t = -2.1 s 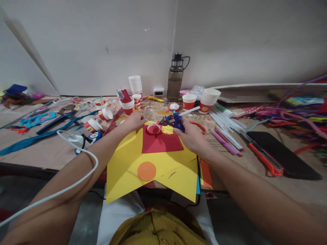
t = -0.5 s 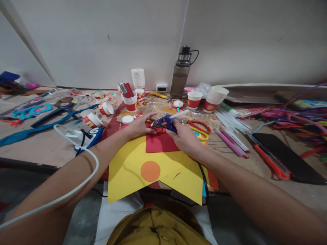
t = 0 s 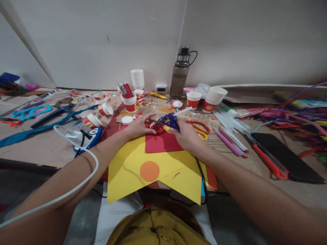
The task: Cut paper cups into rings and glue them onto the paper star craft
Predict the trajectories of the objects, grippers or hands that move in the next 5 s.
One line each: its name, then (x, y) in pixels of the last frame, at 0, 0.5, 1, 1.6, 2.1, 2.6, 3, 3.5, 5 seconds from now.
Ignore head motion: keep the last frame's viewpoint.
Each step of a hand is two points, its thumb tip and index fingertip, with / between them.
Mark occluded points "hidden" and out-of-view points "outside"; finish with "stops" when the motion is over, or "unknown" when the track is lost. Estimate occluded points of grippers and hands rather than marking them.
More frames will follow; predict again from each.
red paper sheet: (163, 142) (165, 138) (165, 139) (166, 136) (166, 136) (164, 134) (165, 134) (163, 133) (160, 122)

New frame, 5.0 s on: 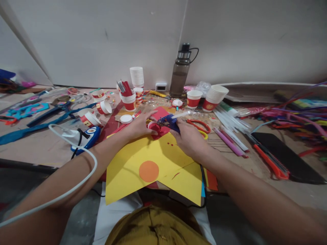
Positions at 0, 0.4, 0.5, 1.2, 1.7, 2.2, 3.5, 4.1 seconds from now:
blue hot glue gun: (169, 122) (169, 124) (170, 123) (171, 121) (177, 119) (204, 109) (195, 115) (205, 117)
left hand: (157, 133)/(158, 111) (160, 133)/(157, 112) (160, 133)/(157, 112) (155, 133)/(158, 113) (156, 135)/(158, 114) (157, 135)/(157, 114) (143, 110)/(143, 109) (145, 114)/(145, 114)
right hand: (171, 128)/(170, 123) (173, 131)/(171, 126) (174, 131)/(173, 128) (171, 128)/(171, 122) (176, 126)/(176, 122) (201, 115)/(202, 118) (186, 124)/(190, 122) (164, 150)/(156, 141)

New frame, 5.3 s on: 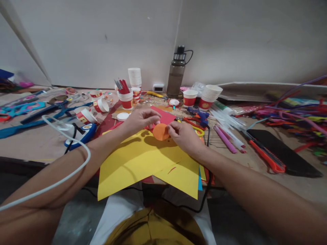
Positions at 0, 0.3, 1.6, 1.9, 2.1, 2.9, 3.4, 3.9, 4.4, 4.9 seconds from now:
orange paper circle: (161, 132) (161, 127) (154, 114) (161, 131) (162, 137) (154, 112) (155, 109) (157, 111) (158, 113) (159, 113)
yellow and red handled scissors: (191, 126) (191, 126) (191, 126) (191, 126) (185, 121) (194, 109) (181, 117) (176, 119) stops
left hand: (160, 118)/(160, 120) (165, 127)/(161, 125) (156, 114)/(151, 113) (160, 134)/(163, 132) (163, 139)/(164, 137) (158, 111)/(154, 111) (156, 109)/(155, 105) (159, 111)/(158, 108) stops
right hand: (169, 128)/(172, 135) (167, 126)/(168, 133) (192, 127)/(188, 124) (192, 124)/(186, 120) (192, 124)/(187, 119) (184, 116)/(185, 105) (176, 125)/(173, 111) (169, 128)/(170, 116) (170, 129)/(169, 115) (170, 131)/(170, 117)

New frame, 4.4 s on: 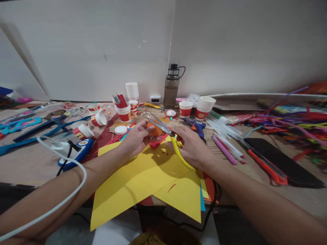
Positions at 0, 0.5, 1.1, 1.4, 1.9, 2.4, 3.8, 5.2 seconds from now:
left hand: (156, 127)/(156, 123) (156, 127)/(156, 122) (157, 128)/(156, 126) (157, 129)/(156, 125) (157, 128)/(157, 126) (159, 130)/(157, 128) (158, 132)/(158, 131) (156, 130)/(154, 129)
right hand: (167, 143)/(166, 128) (168, 145)/(167, 130) (168, 145)/(167, 131) (167, 146)/(168, 132) (168, 146)/(168, 132) stops

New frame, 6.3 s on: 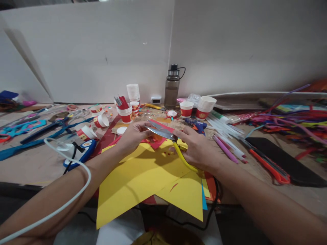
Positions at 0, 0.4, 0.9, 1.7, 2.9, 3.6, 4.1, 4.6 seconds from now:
orange paper circle: (153, 135) hidden hidden hidden (147, 122) (144, 161) (141, 163) (141, 163)
yellow and red handled scissors: (174, 139) (175, 138) (174, 140) (175, 139) (186, 137) (189, 138) (190, 141) (193, 141)
left hand: (157, 132)/(156, 131) (158, 134)/(157, 135) (158, 133)/(156, 133) (156, 134)/(155, 132) (148, 121)/(147, 118) (145, 162)/(151, 158) (151, 131)/(150, 129) (153, 131)/(151, 129)
right hand: (170, 149)/(171, 135) (170, 148)/(171, 135) (170, 149)/(172, 135) (171, 149)/(172, 136) (177, 146)/(177, 134) (185, 141)/(188, 134) (191, 145)/(193, 139) (193, 146)/(197, 137)

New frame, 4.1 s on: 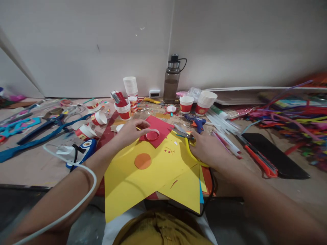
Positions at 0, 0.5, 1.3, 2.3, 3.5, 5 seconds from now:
red paper sheet: (158, 129) (158, 129) (158, 130) (152, 115) (149, 101) (151, 94)
paper cup ring: (152, 135) (152, 135) (152, 136) (155, 124) (148, 114) (149, 106)
yellow and red handled scissors: (189, 138) (192, 138) (193, 139) (193, 139) (193, 139) (178, 126)
left hand: (152, 131)/(150, 129) (153, 131)/(151, 127) (149, 124)/(148, 130) unknown
right hand: (190, 143)/(192, 137) (192, 144)/(196, 135) (171, 164)/(166, 170) (159, 120)/(159, 122) (196, 148)/(195, 138) (170, 132)/(169, 131)

